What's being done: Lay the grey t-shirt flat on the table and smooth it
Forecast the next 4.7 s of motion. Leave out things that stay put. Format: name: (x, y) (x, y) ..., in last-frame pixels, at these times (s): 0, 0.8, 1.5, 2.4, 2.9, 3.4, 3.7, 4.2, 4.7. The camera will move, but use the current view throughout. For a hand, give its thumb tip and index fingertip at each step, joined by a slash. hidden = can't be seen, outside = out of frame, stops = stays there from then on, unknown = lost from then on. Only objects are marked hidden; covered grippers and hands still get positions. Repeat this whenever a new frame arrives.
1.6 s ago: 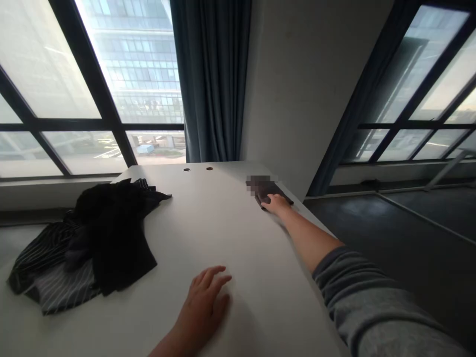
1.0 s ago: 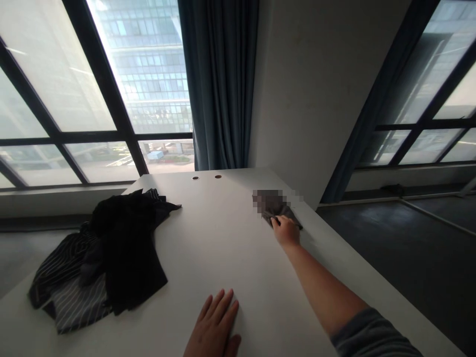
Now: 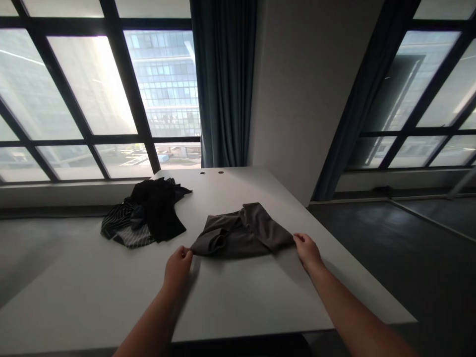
grey printed t-shirt: (242, 234) (229, 250) (227, 251) (213, 251) (147, 197) (137, 208) (139, 213) stops
left hand: (188, 250)/(189, 255) (142, 252)/(141, 250) (162, 233)/(161, 230) (160, 263)/(158, 261) (113, 216)/(106, 216) (146, 227)/(143, 219) (190, 231)/(191, 224) (184, 240)/(178, 234) (219, 262)/(224, 245)
right hand: (294, 234)/(293, 234) (313, 230)/(313, 228) (278, 237)/(277, 237) (256, 218)/(252, 218) (176, 175)/(178, 164) (205, 214)/(203, 208) (245, 226)/(242, 222) (250, 248)/(246, 234) (255, 260)/(246, 242)

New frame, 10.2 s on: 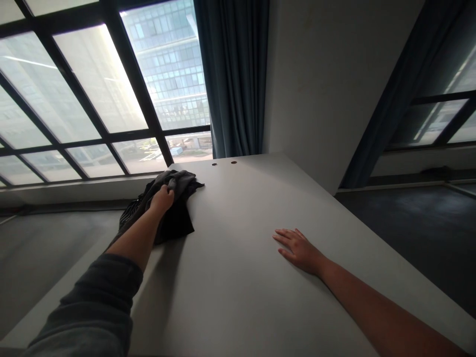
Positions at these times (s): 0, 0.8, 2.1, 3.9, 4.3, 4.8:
grey printed t-shirt: hidden hidden (205, 237) (244, 256) (243, 252) (246, 251)
right hand: (279, 249)/(272, 237) (281, 247)/(274, 238) (288, 237)/(282, 233) (302, 233)/(298, 228) (298, 225)/(295, 224) (274, 204)/(270, 201)

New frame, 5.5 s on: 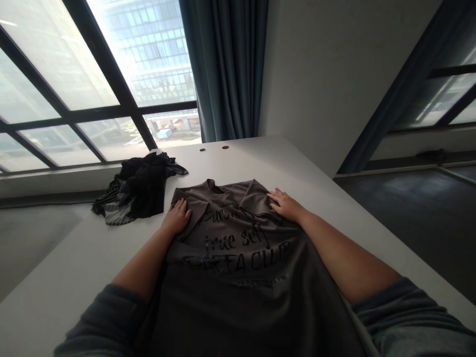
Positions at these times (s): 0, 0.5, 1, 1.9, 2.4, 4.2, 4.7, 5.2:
grey printed t-shirt: (238, 272) (236, 261) (238, 254) (234, 257) (235, 260) (233, 253) (248, 249) (249, 249)
left hand: (190, 209)/(186, 200) (192, 201)/(187, 193) (194, 194)/(191, 187) (172, 322)/(182, 291) outside (188, 198)/(183, 194) (184, 185)/(186, 184) unknown
right hand: (270, 204)/(265, 195) (279, 195)/(276, 187) (280, 189)/(276, 184) (292, 293)/(279, 275) outside (313, 182)/(311, 182) (334, 178)/(330, 179) (321, 188)/(319, 185)

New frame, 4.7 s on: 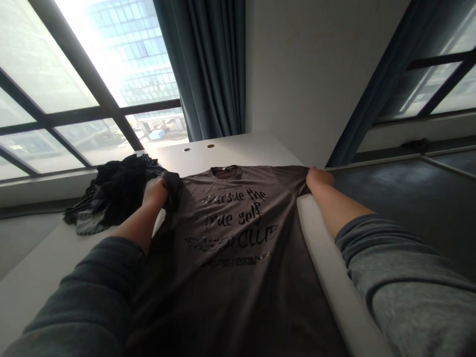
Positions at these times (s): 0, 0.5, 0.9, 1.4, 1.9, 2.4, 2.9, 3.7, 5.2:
grey printed t-shirt: (234, 250) (238, 249) (236, 250) (235, 250) (227, 254) (223, 271) (231, 285) (231, 246) (235, 259)
right hand: (315, 173)/(313, 174) (303, 183)/(302, 180) (313, 188)/(314, 182) (318, 188)/(326, 184) (304, 290)/(299, 275) outside outside (228, 247)/(232, 223) (267, 296)/(265, 261)

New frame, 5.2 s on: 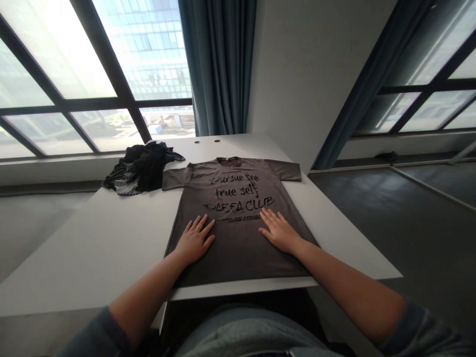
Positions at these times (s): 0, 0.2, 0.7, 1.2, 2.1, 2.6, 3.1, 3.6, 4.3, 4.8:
left hand: (214, 236)/(215, 221) (206, 245)/(208, 229) (201, 258)/(205, 239) (190, 272)/(200, 253) (158, 282)/(164, 278) (153, 288)/(153, 291) (158, 272)/(160, 271) (152, 275)/(152, 278) (152, 291)/(155, 294) (167, 273)/(162, 281)
right hand: (259, 229)/(259, 213) (267, 237)/(268, 219) (273, 247)/(270, 227) (274, 248)/(271, 228) (278, 247)/(274, 235) (305, 273)/(299, 259) (259, 282)/(249, 280) (201, 281)/(207, 281) (214, 284)/(216, 285) (222, 290)/(209, 278)

